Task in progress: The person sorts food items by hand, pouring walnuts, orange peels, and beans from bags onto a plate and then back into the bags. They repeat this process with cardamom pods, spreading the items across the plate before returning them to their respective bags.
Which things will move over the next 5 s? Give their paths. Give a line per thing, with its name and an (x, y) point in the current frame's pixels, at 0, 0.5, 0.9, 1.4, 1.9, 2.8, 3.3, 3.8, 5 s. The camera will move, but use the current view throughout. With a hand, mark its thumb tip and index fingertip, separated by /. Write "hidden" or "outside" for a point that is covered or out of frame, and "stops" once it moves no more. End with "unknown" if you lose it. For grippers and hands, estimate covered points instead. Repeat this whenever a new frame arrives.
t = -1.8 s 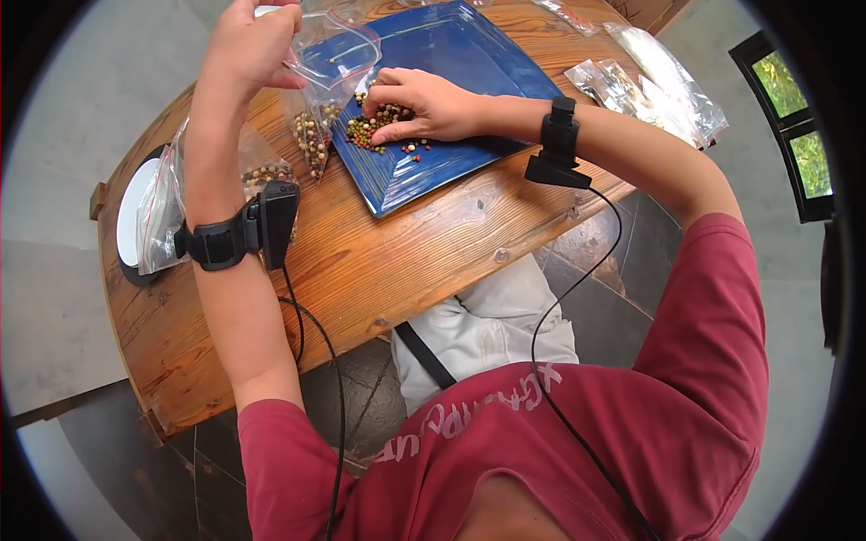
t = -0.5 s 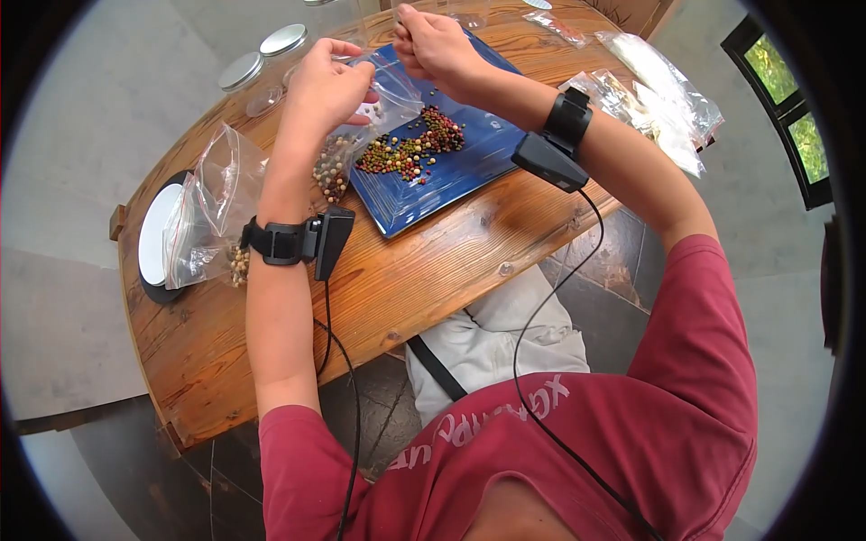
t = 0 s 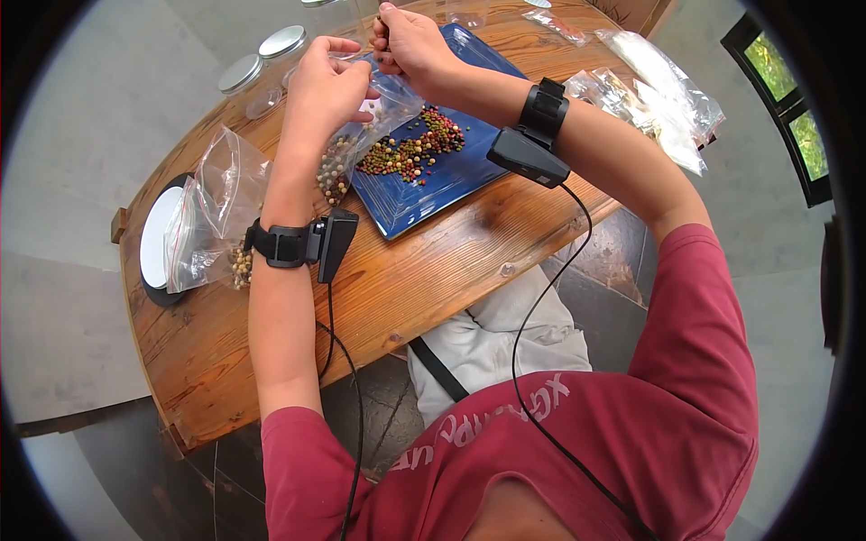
clear zip bag of mixed beans: (363, 130) (352, 136) (341, 137) (317, 128) (312, 131) (314, 134) (327, 134) (341, 128) (351, 129)
pile of small mixed beans: (413, 149) (413, 149) (413, 149) (413, 149) (391, 150) (387, 155) (392, 157) (400, 167) (415, 147)
left hand: (366, 68)/(356, 50) (356, 65)/(347, 48) (342, 63)/(334, 51) (262, 72)/(266, 68) (256, 74)/(263, 69) (261, 78)/(270, 74) (284, 73)/(293, 70) (321, 70)/(329, 60) (346, 71)/(338, 54)
right hand: (381, 7)/(377, 33) (375, 36)/(365, 57) (341, 48)/(337, 96) (352, 104)/(345, 86) (388, 165)/(361, 131) (382, 191)/(354, 147) (374, 171)/(380, 156) (373, 165)/(398, 154) (370, 4)/(366, 37)

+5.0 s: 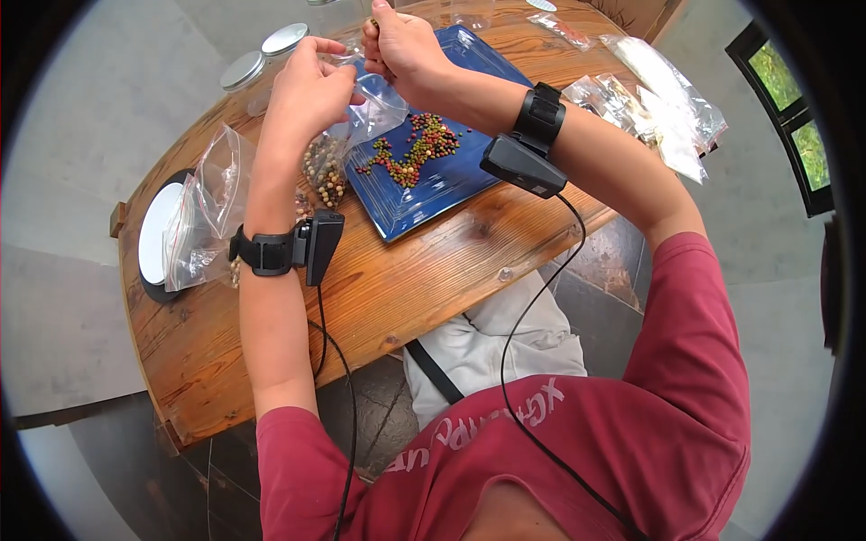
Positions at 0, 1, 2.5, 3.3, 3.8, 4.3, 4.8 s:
clear zip bag of mixed beans: (352, 130) (340, 138) (304, 130) (297, 134) (308, 134) (318, 136) (334, 144)
pile of small mixed beans: (415, 149) (415, 149) (397, 165) (421, 146) (403, 149) (396, 145) (393, 142)
left hand: (349, 71)/(341, 54) (328, 69)/(320, 49) (232, 86)/(240, 60) (224, 91)/(236, 65) (239, 84)/(249, 64) (260, 81)/(269, 60) (288, 90)/(300, 59)
right hand: (375, 4)/(369, 38) (323, 49)/(328, 101) (387, 193)/(356, 137) (437, 147)/(439, 81) (395, 187)/(364, 136) (389, 163)/(389, 148) (384, 165)/(405, 149)

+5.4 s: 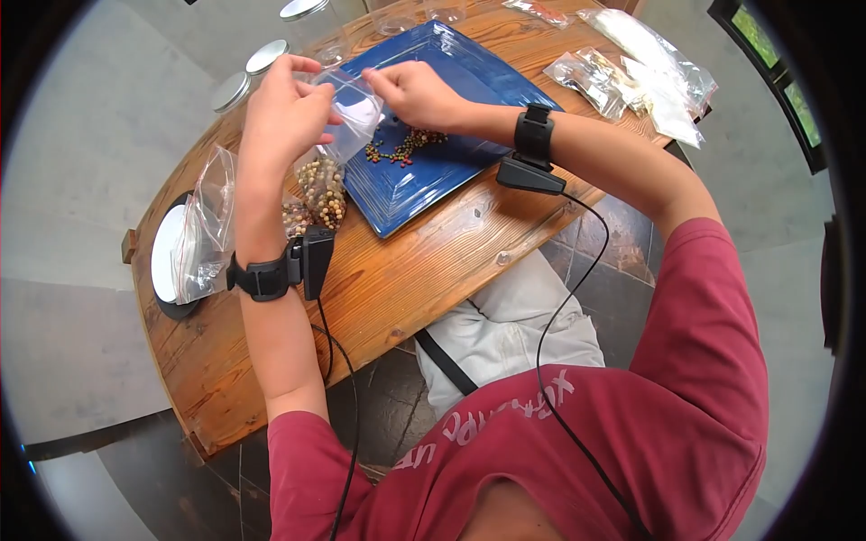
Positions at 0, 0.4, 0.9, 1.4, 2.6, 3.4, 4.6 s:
clear zip bag of mixed beans: (340, 146) (353, 145) (346, 148) (335, 153) (317, 151) (328, 149) (345, 148)
pile of small mixed beans: (409, 145) (409, 145) (409, 145) (409, 145) (372, 147) (386, 161) (413, 145)
left hand: (326, 89)/(317, 73) (347, 94)/(337, 71) (332, 88)/(327, 67) (321, 86)/(319, 70) (253, 95)/(267, 78) (271, 96)/(280, 81) (336, 88)/(330, 71)
right hand: (365, 76)/(382, 98) (361, 19)/(357, 53) (348, 33)/(342, 69) (338, 84)/(337, 102) (362, 174)/(347, 136) (360, 154)/(377, 147) outside/(357, 32)

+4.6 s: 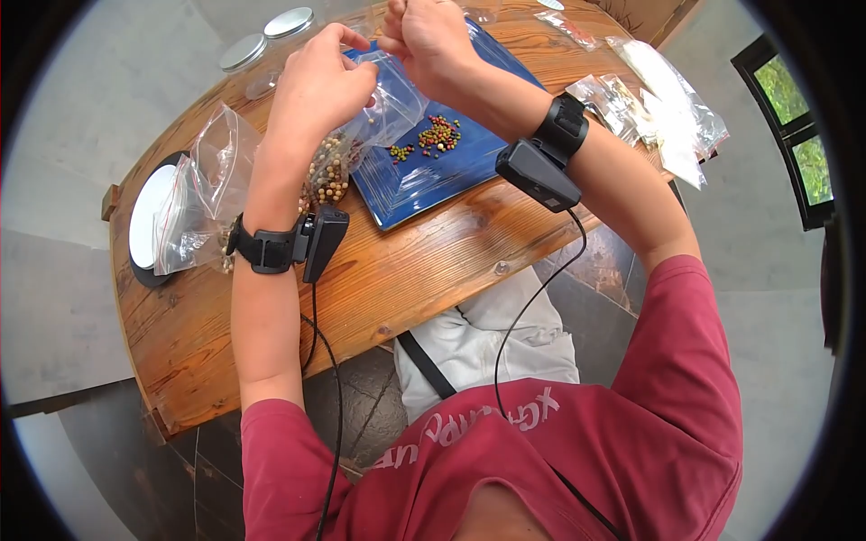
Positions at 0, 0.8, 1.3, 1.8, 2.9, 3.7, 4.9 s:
clear zip bag of mixed beans: (360, 130) (355, 126) (340, 121) (324, 118) (293, 114) (303, 116) (309, 119)
pile of small mixed beans: (432, 138) (432, 138) (432, 138) (404, 146) (395, 145) (418, 122) (415, 134)
left hand: (363, 65)/(359, 46) (353, 62)/(351, 44) (312, 49)/(316, 40) (257, 53)/(259, 38) (224, 62)/(229, 54) (232, 56)/(239, 52) (236, 68)/(247, 48)
right hand: outside/(399, 12) (373, 15)/(365, 45) (436, 41)/(425, 28) (384, 124)/(399, 69) (409, 170)/(378, 118) (413, 208)/(376, 142) (409, 166)/(398, 124)

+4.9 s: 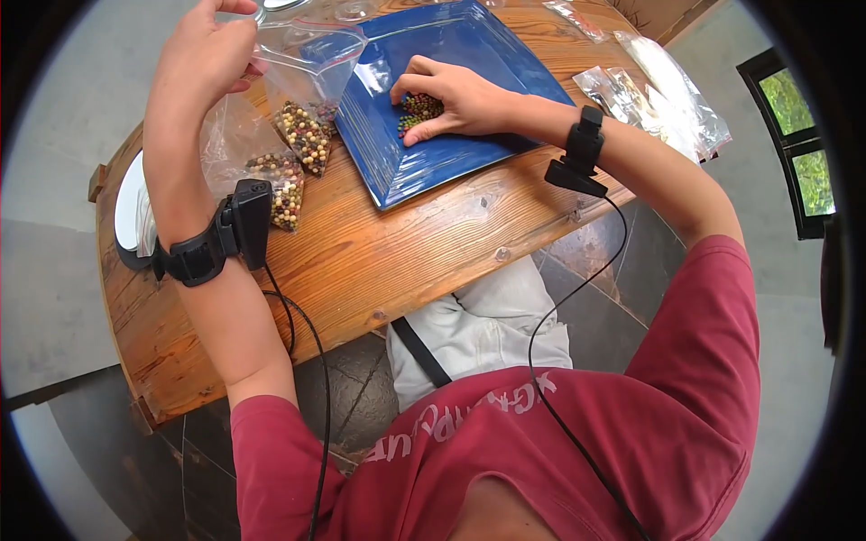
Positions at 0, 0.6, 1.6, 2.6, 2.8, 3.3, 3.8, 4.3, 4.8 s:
clear zip bag of mixed beans: (309, 89) (322, 92) (343, 103) (330, 93) (327, 92) (327, 91) (322, 97) (327, 94) (310, 98)
pile of small mixed beans: (419, 111) (397, 118) (424, 117) stops
left hand: (234, 33)/(246, 14) (265, 36)/(280, 10) (344, 34)/(340, 14) (300, 34)/(301, 12) (295, 34)/(297, 12) (298, 35)/(297, 13) (298, 37)/(300, 13) (297, 36)/(299, 13) (254, 36)/(261, 26)
right hand: (410, 144)/(400, 101) (400, 132)/(420, 112) outside/(357, 5) (434, 0)/outside (458, 26)/(457, 20) (437, 30)/(435, 26) (454, 55)/(448, 49) (370, 25)/(347, 15) (396, 164)/(362, 110)

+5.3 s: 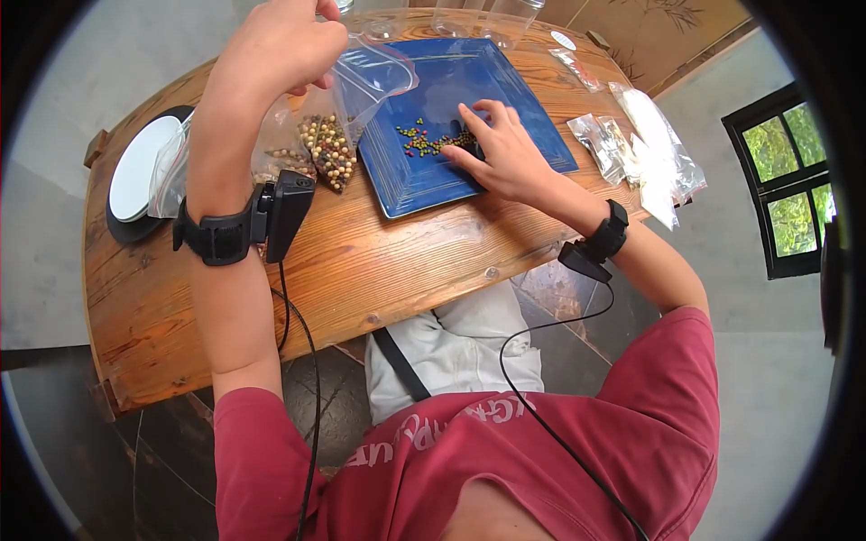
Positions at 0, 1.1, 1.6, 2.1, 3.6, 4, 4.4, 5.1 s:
clear zip bag of mixed beans: (349, 103) (353, 104) (354, 107) (345, 105) (375, 88) (364, 93) stops
pile of small mixed beans: (441, 141) (427, 151) stops
left hand: (322, 28)/(325, 22) (333, 31)/(334, 26) (352, 33)/(346, 27) (319, 34)/(325, 25) (377, 57)/(327, 47) (339, 66)/(327, 52) (336, 64)/(324, 53) (348, 65)/(347, 62)
right hand: (445, 155)/(465, 106) (425, 139)/(419, 134) (415, 56)/(406, 50) (475, 47)/(467, 37) (540, 112)/(532, 128) (532, 123)/(522, 122) (538, 122)/(529, 118) (551, 132)/(544, 130)

